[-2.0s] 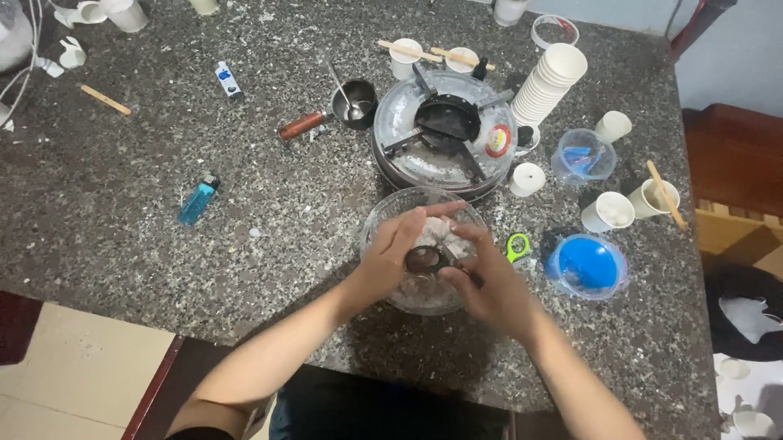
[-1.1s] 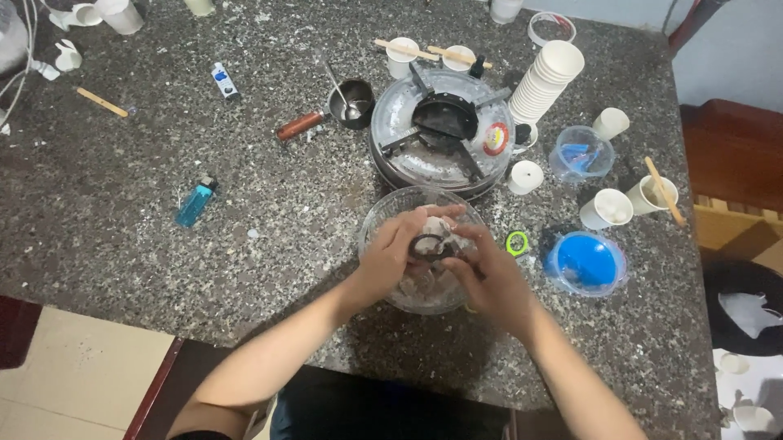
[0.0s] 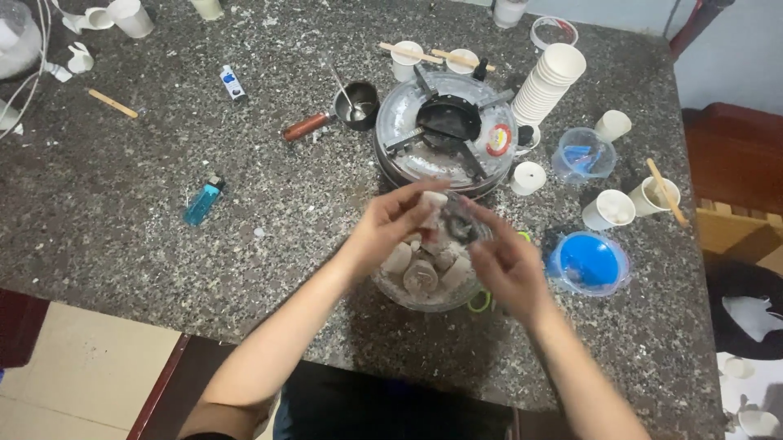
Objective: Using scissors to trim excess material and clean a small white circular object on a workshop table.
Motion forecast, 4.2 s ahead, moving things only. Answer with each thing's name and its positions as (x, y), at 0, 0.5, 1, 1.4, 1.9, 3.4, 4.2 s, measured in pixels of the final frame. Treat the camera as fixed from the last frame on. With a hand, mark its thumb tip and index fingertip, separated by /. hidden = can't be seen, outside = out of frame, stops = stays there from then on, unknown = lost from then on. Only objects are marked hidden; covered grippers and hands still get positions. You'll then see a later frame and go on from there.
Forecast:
black-handled scissors: (467, 227) (441, 250) (433, 258) (436, 258) (431, 259) (451, 246) (437, 253)
left hand: (434, 209)/(449, 182) (434, 213)/(464, 208) (457, 211)/(475, 194) (443, 204)/(474, 213) (443, 200)/(473, 217) (449, 235)/(458, 183) (432, 201)/(454, 183)
right hand: (472, 248)/(466, 204) (434, 273)/(446, 215) (430, 278)/(446, 216) (435, 277)/(448, 224) (426, 285)/(444, 218) (452, 262)/(467, 204) (431, 272)/(462, 201)

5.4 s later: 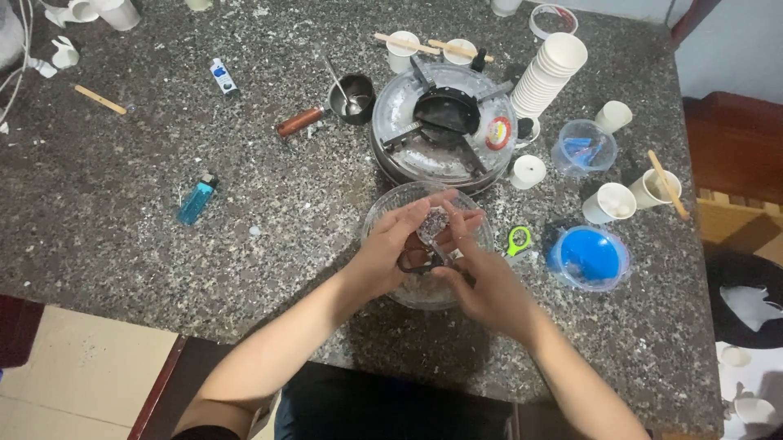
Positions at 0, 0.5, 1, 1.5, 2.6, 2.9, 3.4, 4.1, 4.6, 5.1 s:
small white wax piece: (432, 225) (434, 225) (437, 224) (431, 222) (416, 209) (424, 219) (428, 218) (428, 231) (428, 226) (429, 219)
left hand: (436, 194)/(465, 182) (435, 203)/(466, 195) (429, 202)/(462, 201) (422, 204)/(440, 185) (409, 197)/(428, 179) (421, 199)/(444, 185) (419, 197)/(445, 184) (430, 206)/(458, 222) (434, 202)/(464, 211) (421, 204)/(446, 188)
right hand: (431, 277)/(449, 203) (434, 270)/(448, 201) (440, 275)/(451, 203) (428, 285)/(443, 203) (420, 272)/(437, 208) (431, 278)/(442, 209) (433, 279)/(445, 208) (430, 281)/(431, 232) (426, 275)/(430, 230) (431, 282)/(442, 208)

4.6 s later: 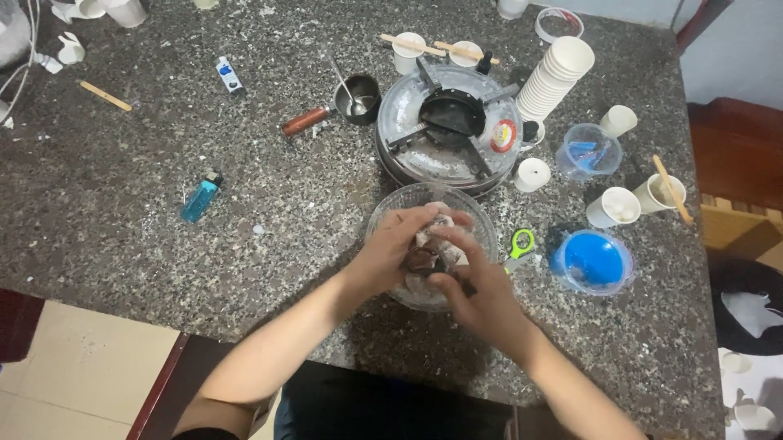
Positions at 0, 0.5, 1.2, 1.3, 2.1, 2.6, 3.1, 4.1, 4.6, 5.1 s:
black-handled scissors: (436, 262) (440, 265) (464, 244) (468, 246) (457, 261) (480, 248) (461, 256) (457, 247) (460, 244) (483, 235)
small white wax piece: (436, 229) (436, 222) (440, 217) (439, 214) (440, 221) (452, 222) stops
left hand: (442, 205)/(471, 215) (429, 207)/(454, 191) (431, 205)/(466, 194) (431, 210)/(457, 192) (454, 234)/(466, 199) (449, 237)/(467, 222) (468, 247)/(461, 192) (456, 235)/(464, 198) (459, 239)/(464, 204) (466, 242)/(453, 190)
right hand: (432, 278)/(436, 233) (438, 284)/(448, 210) (461, 259)/(468, 213) (476, 258)/(465, 215) (459, 275)/(465, 228) (494, 263)/(462, 221) (463, 271)/(467, 218) (461, 264)/(461, 220) (471, 260)/(463, 230) (493, 250)/(484, 209)

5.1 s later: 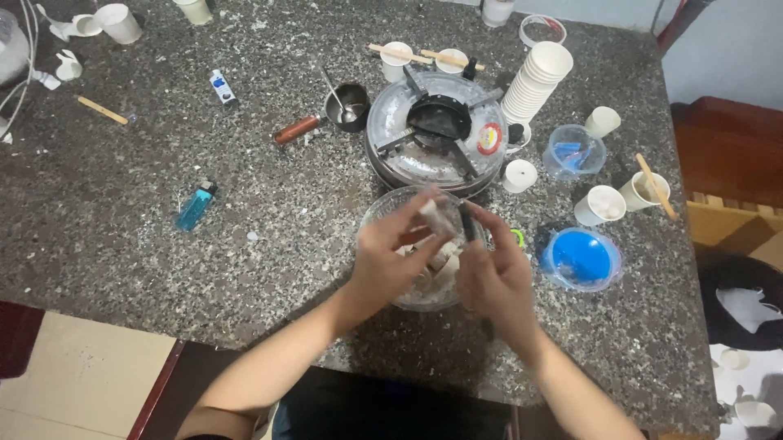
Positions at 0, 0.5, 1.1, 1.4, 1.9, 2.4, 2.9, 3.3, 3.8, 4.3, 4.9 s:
black-handled scissors: (470, 232) (486, 220) (437, 256) (438, 254) (437, 256) (434, 253) (424, 264) (425, 263) (426, 271) (431, 259) (422, 272)
small white wax piece: (436, 219) (416, 193) (436, 224) (438, 221) (435, 222) (430, 220) (419, 234) (420, 238) stops
left hand: (453, 240)/(438, 189) (412, 207)/(419, 159) (413, 217)/(453, 206) (422, 217)/(460, 199) (413, 216)/(454, 204) (414, 207)/(451, 207) (420, 212)/(460, 204) (415, 215)/(457, 214) (417, 214)/(460, 206) (409, 217)/(449, 216) (419, 213)/(456, 224)
right hand: (479, 246)/(471, 207) (497, 234)/(489, 201) (445, 270)/(458, 208) (441, 268)/(456, 211) (440, 269)/(456, 208) (438, 269)/(454, 208) (422, 288)/(427, 214) (428, 282)/(428, 220) (430, 291)/(432, 218) (436, 276)/(431, 225) (427, 295)/(427, 228)

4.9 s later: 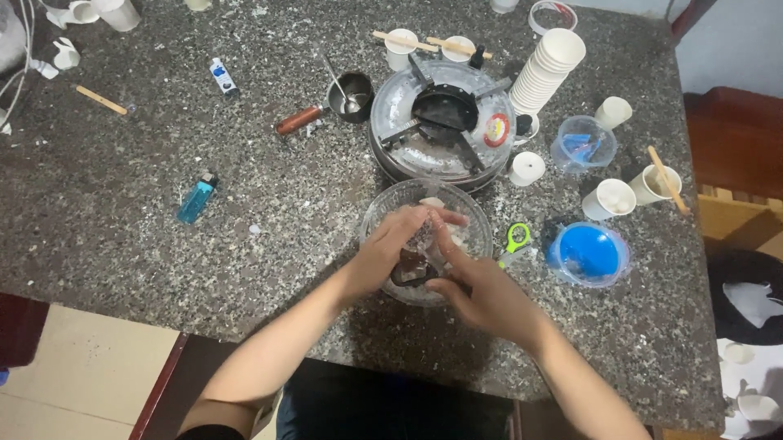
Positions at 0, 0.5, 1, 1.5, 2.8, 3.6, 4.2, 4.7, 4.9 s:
black-handled scissors: (427, 266) (428, 264) (426, 264) (425, 264) (434, 253) (433, 257) (439, 256) (437, 262) (437, 262)
left hand: (425, 207)/(463, 219) (428, 203)/(462, 216) (425, 208)/(461, 222) (427, 214)/(462, 236) (438, 201)/(454, 180) (427, 208)/(451, 191) (436, 222)/(456, 197) (434, 223)/(453, 191) (432, 222)/(447, 188)
right hand: (432, 291)/(432, 222) (431, 285)/(431, 218) (431, 286)/(430, 218) (431, 285)/(428, 223) (433, 274)/(438, 209) (434, 275)/(454, 200) (441, 274)/(448, 209) stops

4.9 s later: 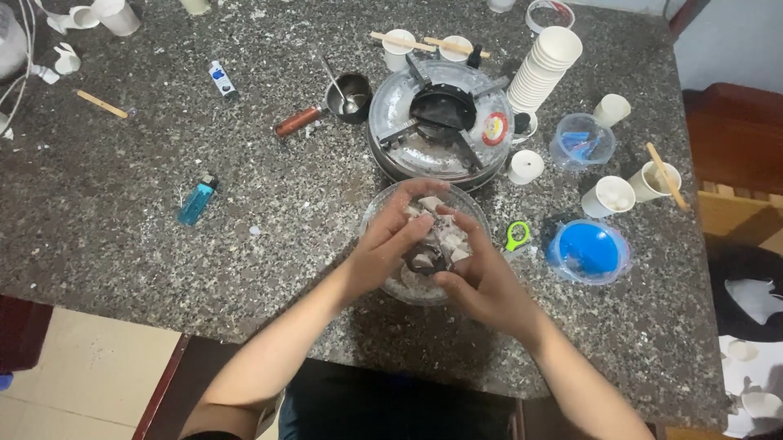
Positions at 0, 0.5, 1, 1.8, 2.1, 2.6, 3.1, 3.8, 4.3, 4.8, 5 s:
black-handled scissors: (437, 260) (438, 258) (433, 263) (451, 251) (439, 262) (453, 250) (443, 262) (441, 262) (443, 259) (452, 247) (442, 256)
left hand: (430, 220)/(446, 187) (430, 223)/(446, 195) (430, 223)/(446, 192) (430, 230)/(440, 198) (435, 226)/(447, 194) (436, 231)/(450, 199) (434, 233)/(448, 203) (435, 228)/(449, 202) (432, 218)/(447, 191) (429, 217)/(449, 191) (430, 215)/(453, 185)
right hand: (437, 278)/(447, 208) (439, 275)/(449, 214) (433, 283)/(449, 213) (459, 270)/(449, 230) (445, 273)/(447, 208) (458, 268)/(448, 221) (450, 276)/(443, 215) (443, 278)/(440, 208) (447, 276)/(441, 213) (454, 266)/(441, 214) (446, 276)/(444, 210)

